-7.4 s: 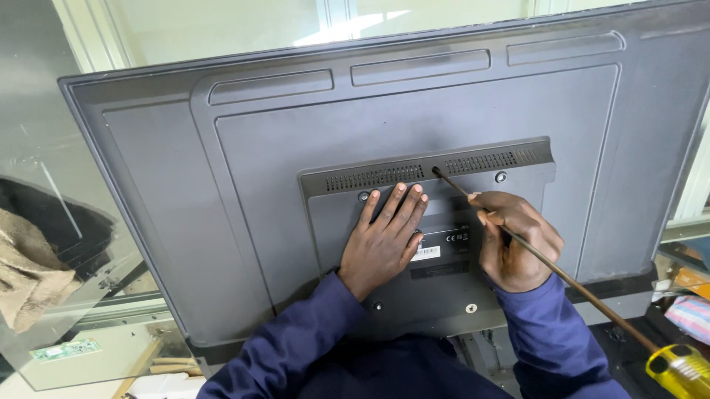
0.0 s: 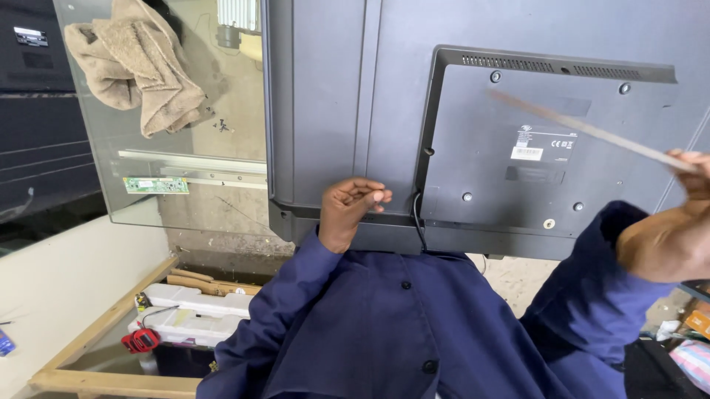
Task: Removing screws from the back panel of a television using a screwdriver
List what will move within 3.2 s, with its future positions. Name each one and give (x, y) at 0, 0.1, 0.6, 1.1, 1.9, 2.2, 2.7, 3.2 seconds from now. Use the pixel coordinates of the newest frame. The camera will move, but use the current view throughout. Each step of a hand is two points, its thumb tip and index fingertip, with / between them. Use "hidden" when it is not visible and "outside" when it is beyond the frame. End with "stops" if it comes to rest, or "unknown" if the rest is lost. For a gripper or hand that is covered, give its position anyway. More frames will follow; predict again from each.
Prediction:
long screwdriver with yellow and black handle: (627, 144) (587, 199) (547, 252) (563, 267) (584, 234) (562, 221) (545, 232) (531, 252)
small screw: hidden hidden (380, 211) (382, 226) (416, 160) (414, 156) (410, 158) hidden
left hand: (383, 192)/(382, 188) (390, 197)/(388, 190) (383, 216)/(381, 206) (384, 229)/(383, 223) (428, 219)/(438, 184) (426, 215)/(436, 183) (423, 211)/(435, 184) (423, 207)/(436, 184)
right hand: outside/(695, 163) (672, 213)/(678, 213) (608, 266)/(616, 265) (601, 270)/(600, 266) (554, 213)/(568, 219) (518, 196)/(523, 200) (477, 190)/(485, 194) (471, 207)/(459, 205)

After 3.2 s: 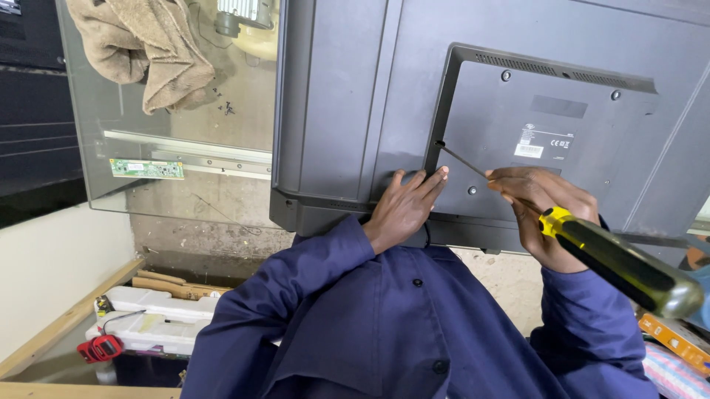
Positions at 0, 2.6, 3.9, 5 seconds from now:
long screwdriver with yellow and black handle: (566, 227) hidden (598, 220) (609, 199)
left hand: (432, 198)/(446, 176) (217, 121)/(218, 119) (344, 198)/(342, 196) (373, 196)/(374, 192)

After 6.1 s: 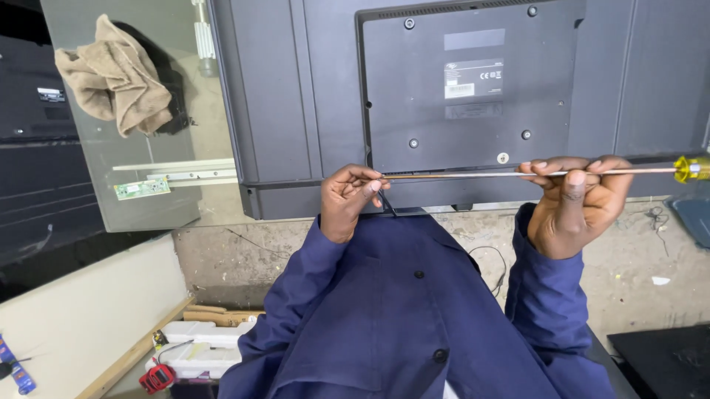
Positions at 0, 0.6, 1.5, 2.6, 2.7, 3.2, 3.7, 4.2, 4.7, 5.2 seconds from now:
long screwdriver with yellow and black handle: (588, 173) (567, 281) outside outside outside outside outside outside outside outside
small screw: (380, 178) (386, 230) (625, 147) (650, 124) (652, 126) (678, 61) outside (633, 2) outside outside
left hand: (379, 183)/(379, 179) (379, 230)/(382, 224) (504, 190)/(512, 171) (537, 155)/(563, 137) (540, 159)/(565, 137) (565, 144)/(579, 106) (565, 139)/(570, 102) (564, 139)/(571, 104) (563, 135)/(573, 101) (573, 126)/(583, 103)
right hand: (577, 170)/(592, 171) (543, 270)/(551, 269) outside outside outside outside outside outside outside outside

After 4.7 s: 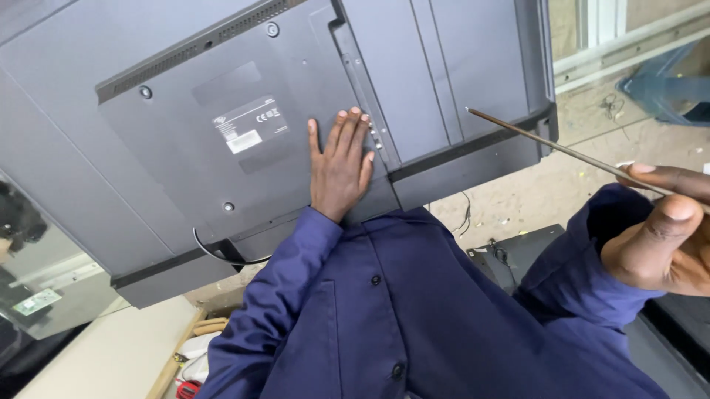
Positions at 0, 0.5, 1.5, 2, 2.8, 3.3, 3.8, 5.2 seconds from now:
long screwdriver with yellow and black handle: (616, 172) (599, 231) (491, 215) (426, 235) (317, 317) (270, 339) (253, 339) (202, 308)
small screw: (467, 109) (466, 170) (347, 196) (310, 239) (241, 311) (191, 319) (170, 319) (183, 289)
left hand: (372, 154)/(366, 116) (365, 153)/(368, 123) (313, 229)/(320, 208) (286, 242)/(288, 226) (257, 287)/(263, 275) (244, 293)/(251, 280) (240, 295)/(246, 283) (159, 303)/(187, 300)
right hand: (687, 201)/(655, 183) (667, 264)/(619, 247) (494, 215)/(517, 210) (447, 237)/(465, 226) (316, 317)/(332, 317) (261, 337)/(272, 334) (232, 329)/(239, 323) (195, 307)/(199, 321)

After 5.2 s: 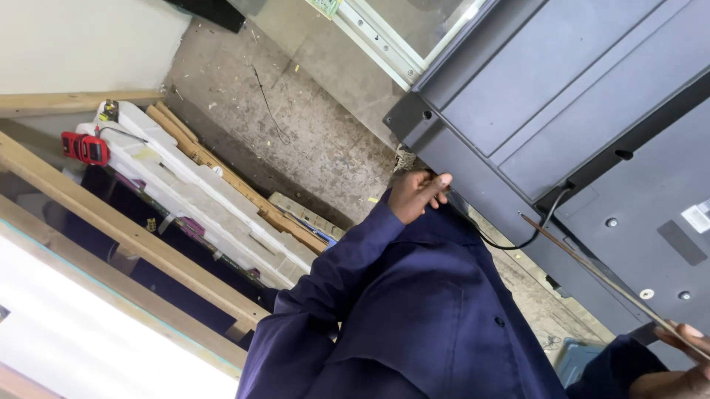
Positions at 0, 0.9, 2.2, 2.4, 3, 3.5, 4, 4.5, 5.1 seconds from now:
long screwdriver with yellow and black handle: (632, 299) (682, 370) (497, 188) (482, 167) (461, 185) (445, 192) (432, 191) (402, 199) (381, 191)
small screw: (520, 214) (587, 244) (330, 121) (326, 112) (322, 109) hidden hidden hidden hidden
left hand: (448, 176)/(444, 195) (444, 171)/(439, 188) (365, 125)/(375, 107) (368, 125)/(379, 109) (370, 123)/(382, 108) (384, 126)/(387, 100) (375, 125)/(393, 108) (379, 132)/(391, 118) (370, 74)/(380, 70)
right hand: (677, 312)/(684, 331) outside (424, 151)/(444, 152) (412, 135)/(430, 136) (396, 139)/(398, 144) (379, 132)/(413, 174) (376, 144)/(382, 143) (359, 145)/(362, 146) (373, 249)/(441, 227)

